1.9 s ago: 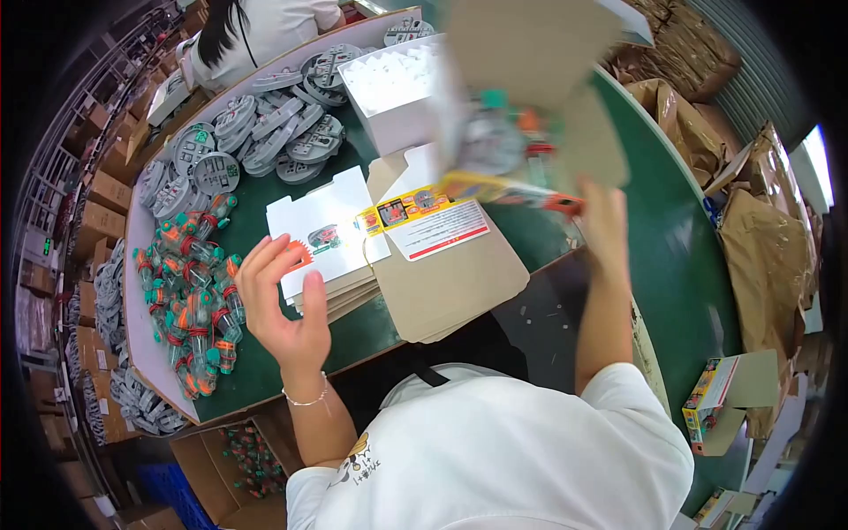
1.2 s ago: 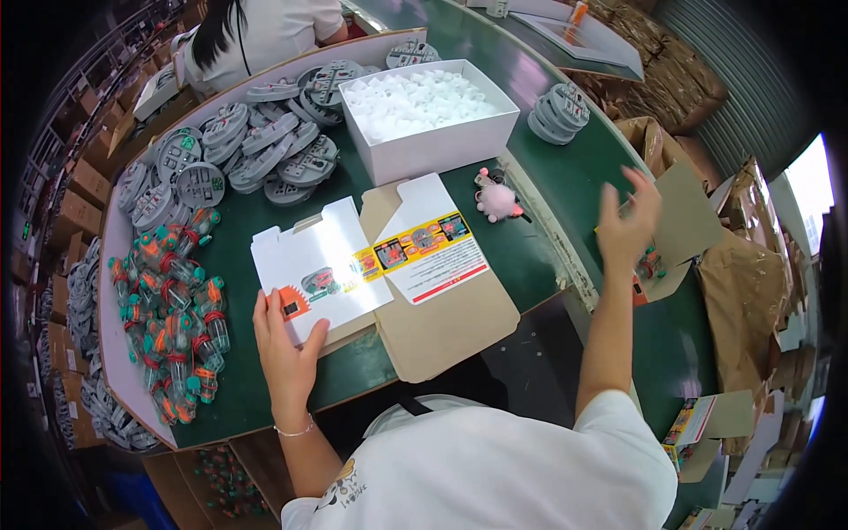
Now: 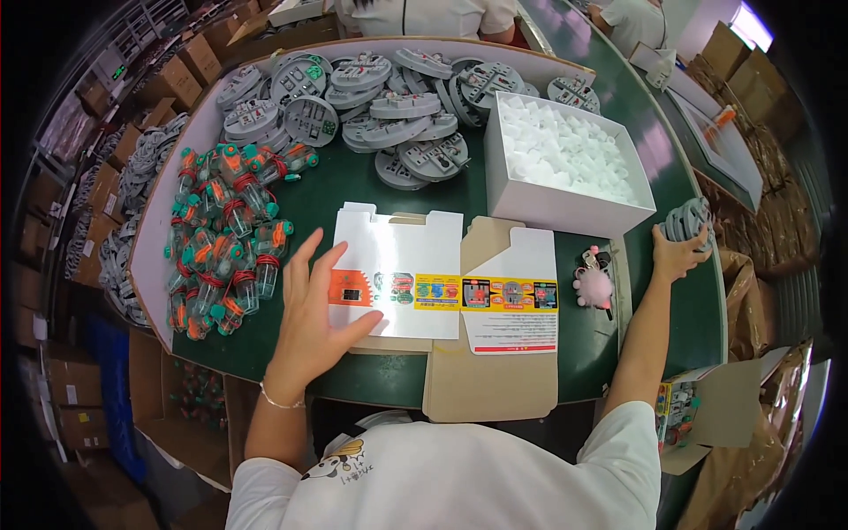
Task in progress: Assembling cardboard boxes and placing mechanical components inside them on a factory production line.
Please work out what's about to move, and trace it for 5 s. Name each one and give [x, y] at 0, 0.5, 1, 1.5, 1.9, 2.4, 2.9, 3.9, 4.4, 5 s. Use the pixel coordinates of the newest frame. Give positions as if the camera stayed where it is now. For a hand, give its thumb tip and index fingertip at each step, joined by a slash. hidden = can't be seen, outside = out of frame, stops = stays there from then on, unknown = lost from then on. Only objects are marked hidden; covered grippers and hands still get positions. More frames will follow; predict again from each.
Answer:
printed cardboard box: [448, 291] [448, 291] [448, 291] [448, 291] [448, 291] [448, 291] [448, 291] [451, 280] [414, 249] [438, 297]
stack of gray plastic discs: [688, 224] [695, 237] [757, 213] [302, 148] [321, 158] [329, 163] stops
gray plastic disc: [435, 155] [435, 155] [435, 155] [435, 155] [435, 155] [436, 157] [424, 157] [416, 165] stops
left hand: [368, 311]/[338, 247] [352, 307]/[335, 251] [300, 328]/[277, 286] [280, 239]/[260, 210] [300, 164]/[304, 161] [296, 170]/[287, 167] [262, 189]/[258, 164] [365, 301]/[332, 257] [278, 378]/[289, 295] [342, 360]/[310, 306]
right hand: [658, 226]/[706, 224] [668, 236]/[716, 239] [721, 203]/[778, 234] [287, 207]/[304, 114] [319, 213]/[322, 144] [445, 179]/[457, 162] [453, 179]/[464, 151] [448, 296]/[469, 280] [466, 309]/[480, 294] [505, 359]/[550, 322]

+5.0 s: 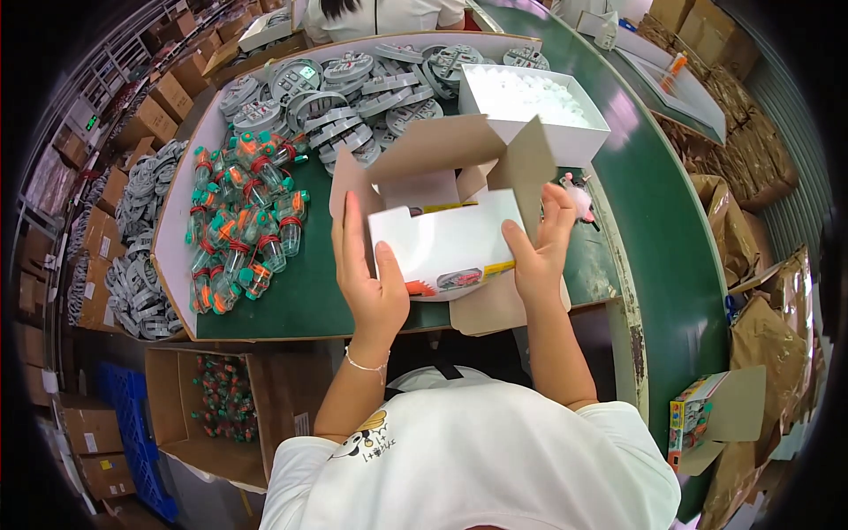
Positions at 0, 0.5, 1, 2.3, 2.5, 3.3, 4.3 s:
printed cardboard box: [444, 225] [437, 214] [435, 208] [427, 201] [426, 205] [418, 203] [416, 185]
gray plastic disc: [330, 119] [330, 119] [330, 119] [330, 119] [330, 119] [330, 119] [295, 88]
left hand: [385, 241]/[356, 196] [429, 260]/[415, 202] [403, 237]/[377, 148] [399, 274]/[368, 233] [410, 277]/[402, 255] [398, 281]/[384, 257] [302, 78]/[285, 88]
right hand: [511, 224]/[535, 187] [510, 236]/[501, 171] [484, 211]/[472, 176] [466, 262]/[436, 230] [459, 252]/[432, 227] [435, 273]/[432, 268] [530, 124]/[529, 114]

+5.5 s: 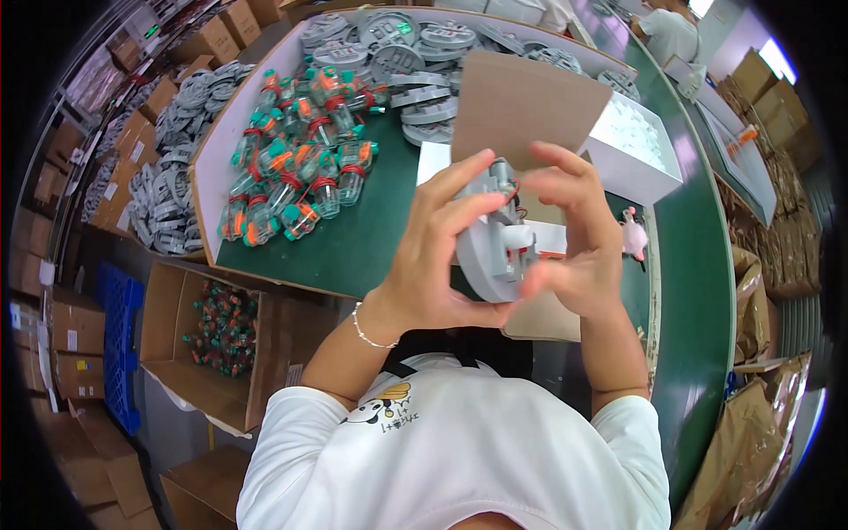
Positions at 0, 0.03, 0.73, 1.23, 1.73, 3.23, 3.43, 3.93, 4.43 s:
printed cardboard box: [519, 159] [519, 159] [519, 159] [556, 180] [551, 178] [721, 350] stops
printed cardboard box: [537, 311] [537, 311] [537, 311] [537, 311] [537, 311] [534, 198] [546, 155] [542, 207] [533, 202]
gray plastic disc: [492, 232] [490, 232] [480, 193] [496, 190] [515, 186] hidden hidden hidden hidden
small white plastic cap: [519, 237] [516, 237] [479, 193] hidden hidden hidden hidden hidden hidden
clear, orange and teal toy part: hidden hidden [280, 183] [627, 192] [624, 194] [724, 355] stops
left hand: [513, 290]/[498, 192] [512, 291]/[500, 196] [293, 187]/[277, 171] [547, 204]/[555, 181] [565, 263]/[570, 229] [421, 264]/[448, 179] [456, 270]/[449, 188] [474, 213]/[462, 162] [465, 214]/[463, 181]
right hand: [506, 280]/[534, 179] [508, 276]/[545, 161] [473, 218]/[495, 161] [615, 210]/[633, 189] [584, 222]/[581, 221] [586, 173]/[589, 159] [627, 213]/[627, 212] [596, 235]/[590, 241] [582, 248]/[587, 223]

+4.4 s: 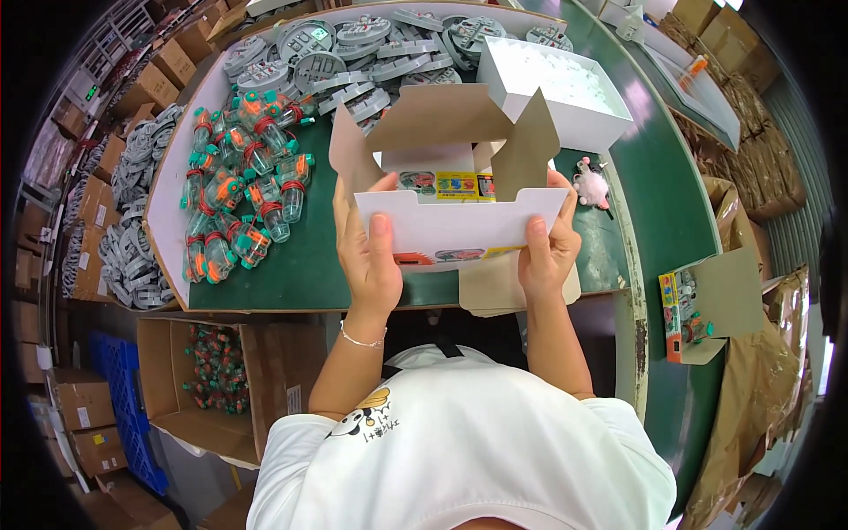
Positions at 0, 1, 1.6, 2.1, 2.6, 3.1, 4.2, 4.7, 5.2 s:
printed cardboard box: [453, 185] [452, 188] [448, 195] [444, 161] [447, 160] [451, 161] [444, 158] stops
gray plastic disc: [341, 82] [341, 82] [341, 82] [341, 82] [341, 82] [341, 82] [341, 82] [338, 90] [308, 94]
small white plastic cap: hidden hidden hidden hidden hidden [578, 148] [576, 148] [591, 133] [507, 114]
left hand: [386, 217]/[380, 182] [416, 225]/[398, 165] [404, 250]/[410, 160] [427, 247]/[393, 133] [433, 244]/[415, 205] [427, 244]/[419, 231] [353, 187]/[328, 158] [360, 84]/[313, 86] [355, 129]/[247, 72]
right hand: [524, 219]/[524, 190] [513, 190]/[519, 136] [457, 197]/[467, 167] [520, 134]/[525, 122] [476, 231]/[453, 200] [503, 234]/[496, 226] [577, 148]/[582, 145] [592, 131]/[599, 134] [515, 125]/[518, 107]

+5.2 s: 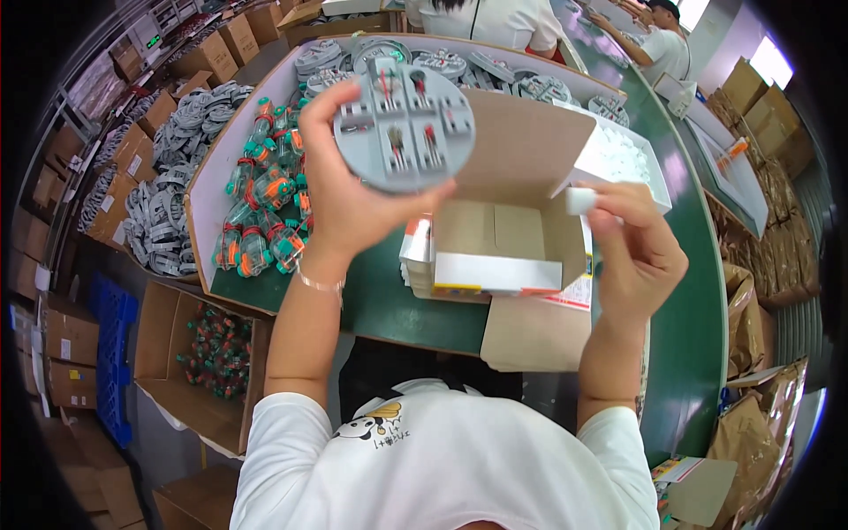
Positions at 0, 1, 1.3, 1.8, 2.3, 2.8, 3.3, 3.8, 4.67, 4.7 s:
printed cardboard box: [504, 219] [504, 219] [504, 219] [516, 215] [598, 213] [702, 327] [708, 377] stops
printed cardboard box: [533, 318] [533, 318] [533, 318] [533, 318] [533, 318] [533, 318] [505, 247] [486, 232] [525, 250] [523, 250]
gray plastic disc: [404, 129] [459, 238] [476, 231] [476, 231] [559, 225] [684, 320] [683, 328] hidden hidden hidden
small white plastic cap: [579, 200] [463, 231] [473, 220] [473, 220] hidden hidden hidden hidden hidden hidden
clear, orange and teal toy part: hidden [304, 226] [297, 213] [570, 251] [603, 241] [688, 349] [696, 390] stops
left hand: [437, 173]/[349, 87] [326, 263]/[321, 228] [290, 232]/[279, 209] [538, 279]/[549, 256] [425, 207]/[399, 188] [437, 238]/[410, 213] [436, 255]/[406, 210] [437, 263]/[425, 198] [478, 276]/[483, 229] [484, 280]/[498, 235]
right hand: [584, 212]/[592, 198] [444, 276]/[480, 198] [473, 248]/[501, 188] [573, 253]/[559, 252] [633, 271]/[625, 266] [689, 367]/[689, 382] [518, 230]/[524, 218] [561, 219]/[564, 210] [556, 277]/[588, 231] [555, 276]/[587, 229]

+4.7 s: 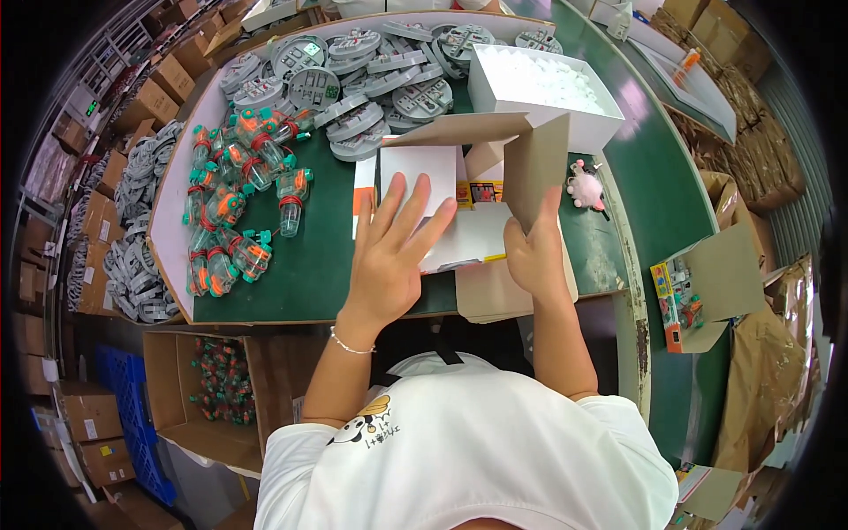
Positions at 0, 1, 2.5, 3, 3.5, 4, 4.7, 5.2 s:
printed cardboard box: [464, 199] [451, 191] [436, 147] [450, 161] stops
gray plastic disc: [341, 110] [341, 110] [341, 110] [341, 110] [341, 110] [341, 110] [341, 110] [320, 96]
left hand: [424, 239]/[420, 188] [404, 231]/[408, 153] [405, 245]/[301, 181] [417, 249]/[412, 209] [415, 231]/[404, 223] [409, 233]/[398, 222] [342, 104]/[300, 102] [341, 98]/[298, 100]
right hand: [508, 218]/[529, 161] [471, 178]/[482, 154] [472, 238]/[439, 204] [480, 231]/[458, 202] [480, 230]/[471, 225] [475, 227]/[467, 218] [531, 68]/[531, 61] [517, 94]/[523, 93]

